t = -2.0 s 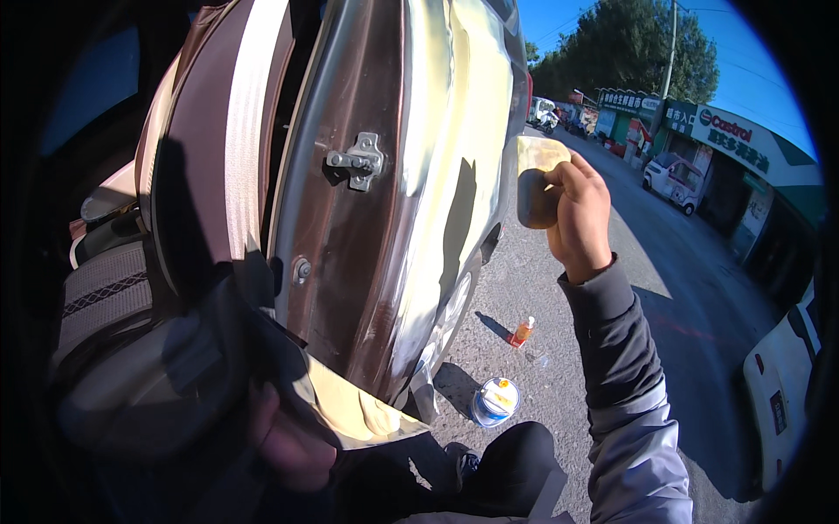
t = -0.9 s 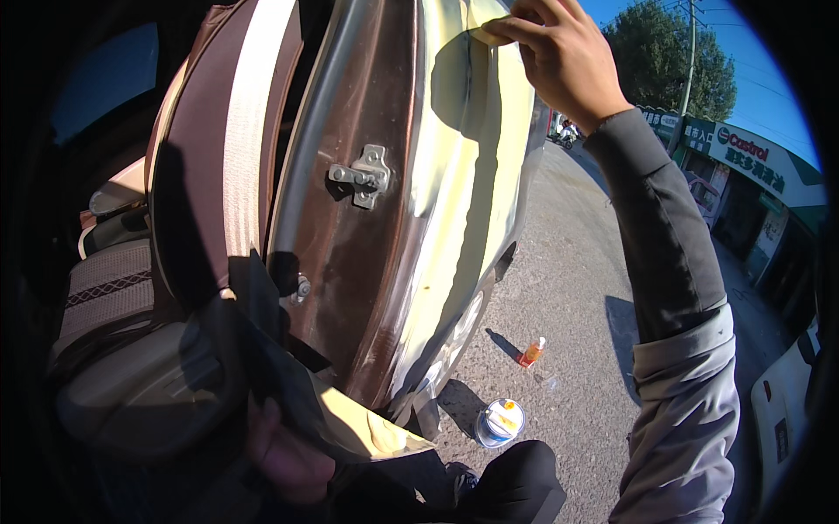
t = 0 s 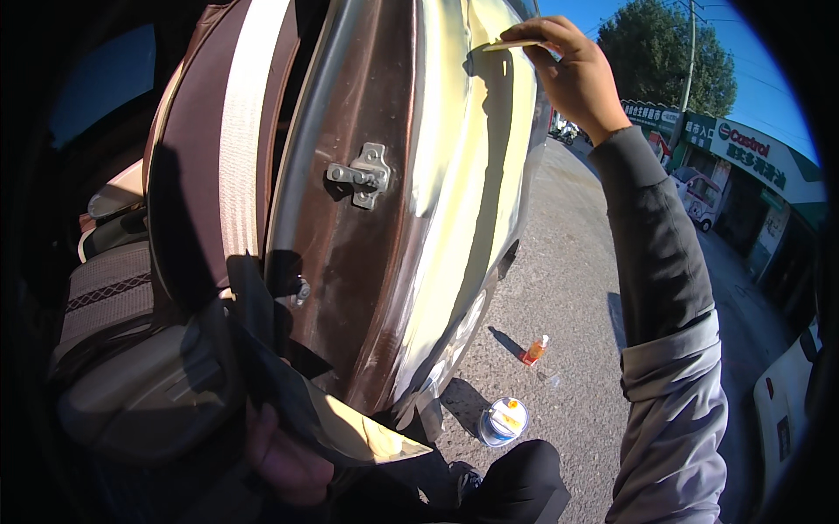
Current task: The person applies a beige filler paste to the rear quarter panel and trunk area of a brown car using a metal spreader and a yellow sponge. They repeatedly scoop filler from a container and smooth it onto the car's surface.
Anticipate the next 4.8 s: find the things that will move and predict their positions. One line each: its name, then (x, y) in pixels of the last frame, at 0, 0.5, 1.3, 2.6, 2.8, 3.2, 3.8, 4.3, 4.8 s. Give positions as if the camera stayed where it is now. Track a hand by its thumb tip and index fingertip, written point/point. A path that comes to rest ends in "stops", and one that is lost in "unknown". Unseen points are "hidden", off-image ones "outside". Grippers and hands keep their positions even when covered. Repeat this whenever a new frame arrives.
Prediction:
yellow plastic spreader: (516, 45) (515, 107) (474, 235) (509, 36) (478, 12) (502, 81) (455, 291) (454, 385) (496, 26)
metal scraper plates with filler: (320, 400) (317, 403) (315, 406) (302, 394) (299, 400) (303, 401) (305, 397) (315, 381) (303, 382)
left hand: (262, 411)/(265, 359) (264, 415)/(266, 361) (263, 414)/(268, 359) (245, 418)/(250, 377) (237, 423)/(243, 383) (245, 419)/(251, 379) (246, 414)/(256, 378) (257, 403)/(262, 358) (241, 402)/(246, 363)
right hand: (526, 45)/(506, 36) (531, 108)/(508, 99) (479, 254)/(472, 234) (535, 53)/(507, 27) (501, 23)/(475, 13) (529, 88)/(495, 74) (466, 322)/(441, 298) (462, 399)/(429, 374) (518, 42)/(497, 25)

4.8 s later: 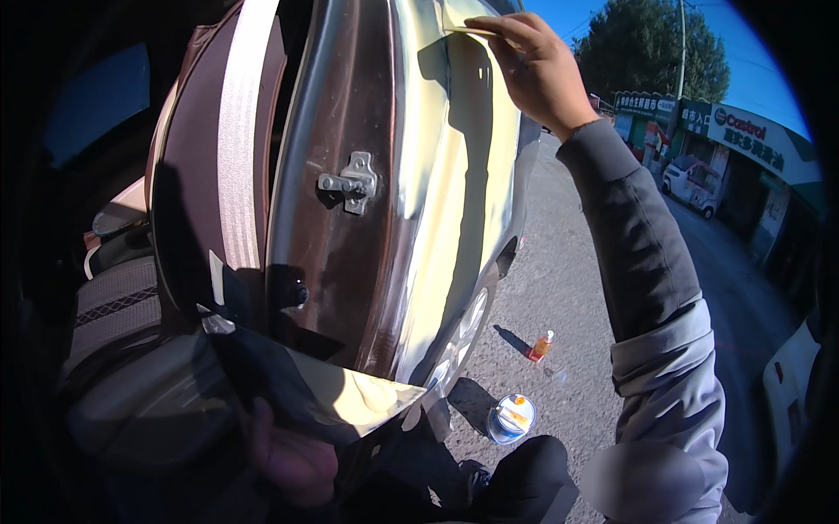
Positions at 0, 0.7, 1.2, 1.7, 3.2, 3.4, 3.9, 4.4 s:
yellow plastic spreader: (472, 29) (448, 290) (466, 339) (444, 404) (447, 411) (436, 421) (439, 421) (422, 414)
metal scraper plates with filler: (305, 383) (302, 387) (311, 393) (314, 386) (325, 393) (311, 395) (306, 397) (295, 396)
left hand: (246, 403)/(251, 366) (246, 409)/(253, 367) (258, 410)/(263, 369) (269, 405)/(265, 360) (259, 412)/(272, 369) (248, 414)/(259, 370) (251, 413)/(260, 371) (237, 411)/(247, 374)
right hand: (495, 43)/(473, 28) (473, 317)/(441, 283) (476, 347)/(466, 323) (459, 410)/(432, 388) (479, 418)/(461, 377) (455, 422)/(441, 388) (458, 432)/(442, 394) (443, 419)/(423, 390)

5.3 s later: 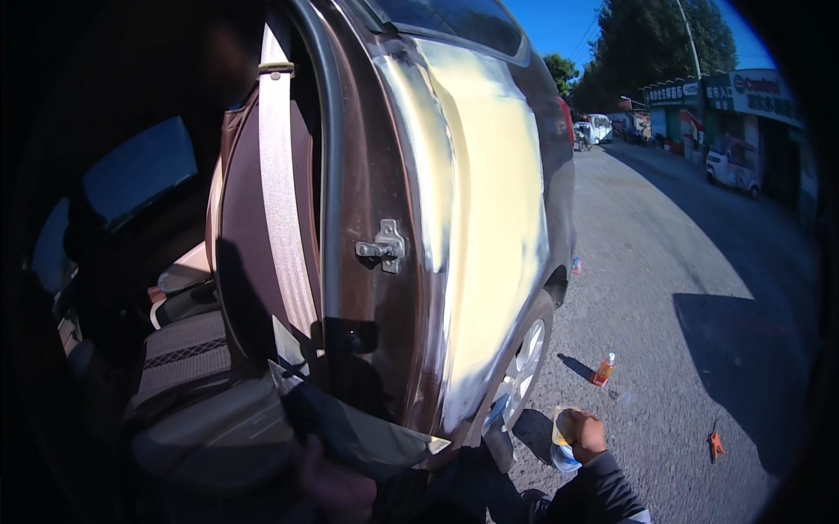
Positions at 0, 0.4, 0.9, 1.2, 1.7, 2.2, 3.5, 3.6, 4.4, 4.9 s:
yellow plastic spreader: (565, 426) (559, 424) (545, 426) (554, 456) (600, 421) (596, 376) (640, 341) (639, 358) (715, 273) (737, 209)
metal scraper plates with filler: (351, 430) (349, 426) (340, 397) (324, 307) (254, 186) (220, 146) (596, 93) (608, 118) (666, 145) (691, 153)
left hand: (304, 441)/(306, 409) (309, 439)/(314, 404) (293, 401)/(297, 372) (258, 308)/(273, 273) (173, 179)/(206, 166) (139, 150)/(185, 141) (568, 10)/(507, 51) (590, 40)/(529, 85) (647, 119)/(629, 124) (678, 142)/(677, 144)
right hand: (573, 412)/(567, 412) (569, 411)/(562, 411) (553, 412)/(546, 413) (551, 446)/(556, 439) (605, 401)/(593, 407) (605, 350)/(586, 360) (638, 321)/(625, 335) (639, 339)/(627, 353) (721, 259)/(708, 269) (742, 205)/(734, 207)

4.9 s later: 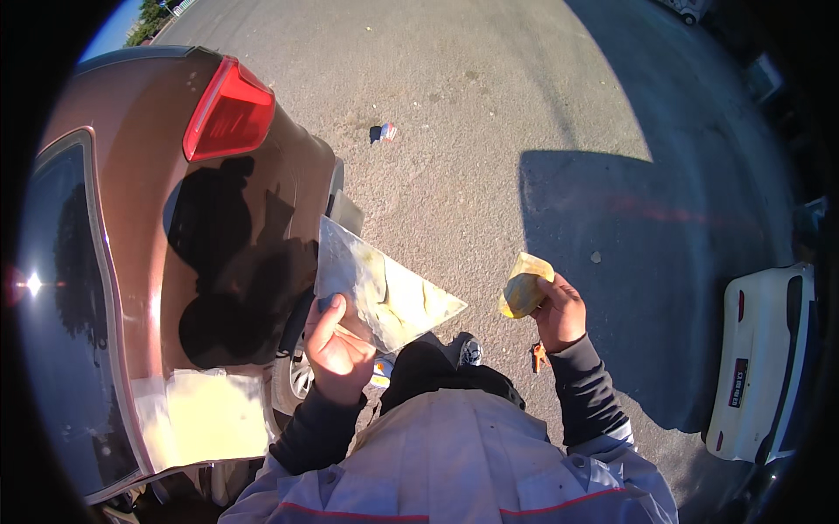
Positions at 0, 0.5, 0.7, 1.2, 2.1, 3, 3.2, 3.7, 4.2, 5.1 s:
yellow plastic spreader: (524, 286) (477, 95) (457, 54) (383, 3) (243, 34) (163, 63) (161, 68) (136, 103) (120, 122) (124, 116)
metal scraper plates with filler: (378, 291) (370, 54) (357, 13) outside (187, 40) (153, 68) (148, 73) (139, 80) (136, 85) (133, 89)
left hand: (333, 302)/(343, 284) (347, 65)/(343, 57) (339, 21)/(338, 16) outside/(299, 0) (187, 41)/(183, 45) (164, 60)/(157, 63) (158, 66)/(152, 69) (145, 68)/(139, 73) (141, 71)/(137, 76) (139, 74)/(133, 79)
right hand: (543, 280)/(529, 270) (490, 86)/(477, 87) (467, 47)/(459, 48) outside/(382, 0) (243, 29)/(241, 34) (169, 61)/(161, 61) (167, 67)/(159, 67) (136, 100)/(133, 105) (120, 120)/(116, 124) (125, 114)/(122, 117)

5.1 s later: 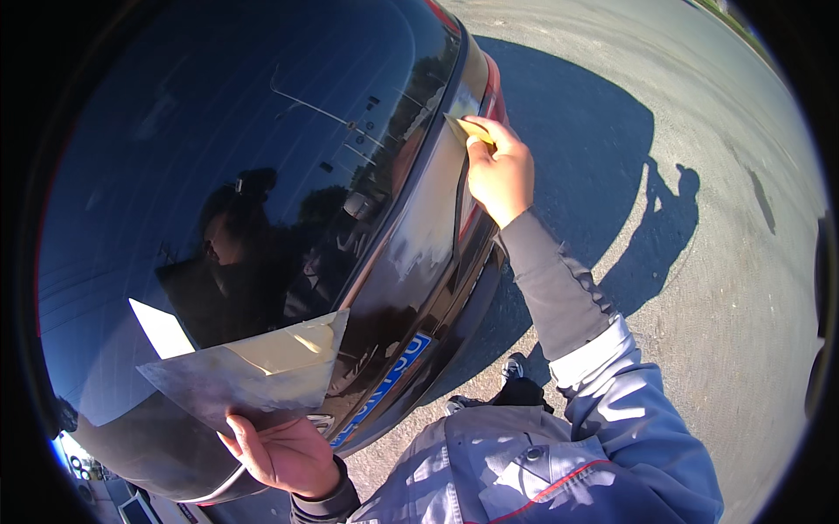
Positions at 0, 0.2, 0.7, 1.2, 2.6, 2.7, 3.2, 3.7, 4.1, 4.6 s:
yellow plastic spreader: (469, 131) (454, 172) (399, 272) (491, 300) (506, 109) (499, 99) (477, 105) (438, 194) (393, 280) (498, 110)
metal scraper plates with filler: (252, 367) (249, 370) (254, 376) (349, 353) (301, 379) (296, 386) (287, 391) (282, 393) (278, 402) (277, 401)
left hand: (237, 435)/(221, 408) (230, 431)/(221, 409) (227, 433)/(223, 414) (293, 385)/(292, 348) (292, 423)/(271, 400) (286, 432)/(266, 407) (266, 438)/(247, 414) (258, 436)/(243, 407) (252, 438)/(247, 417) (250, 439)/(243, 416)
right hand: (475, 136)/(473, 118) (458, 181)/(456, 160) (407, 288)/(404, 265) (537, 305)/(503, 255) (509, 112)/(505, 101) (503, 103)/(499, 91) (483, 112)/(483, 96) (443, 207)/(445, 184) (403, 301)/(403, 269) (504, 115)/(501, 101)

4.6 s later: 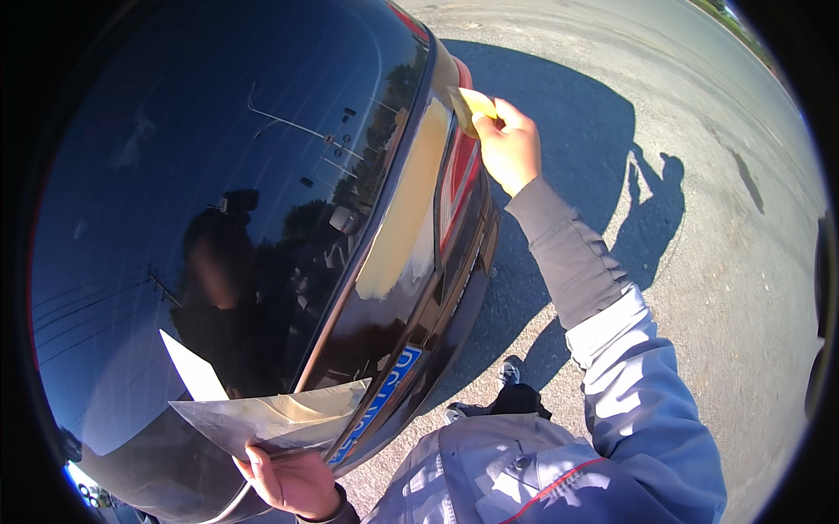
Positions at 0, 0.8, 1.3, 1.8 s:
yellow plastic spreader: (472, 110) (440, 132) (413, 201) (372, 301)
right hand: (479, 114)/(474, 101) (447, 139)/(440, 122) (420, 218)/(419, 191) (386, 323)/(377, 294)

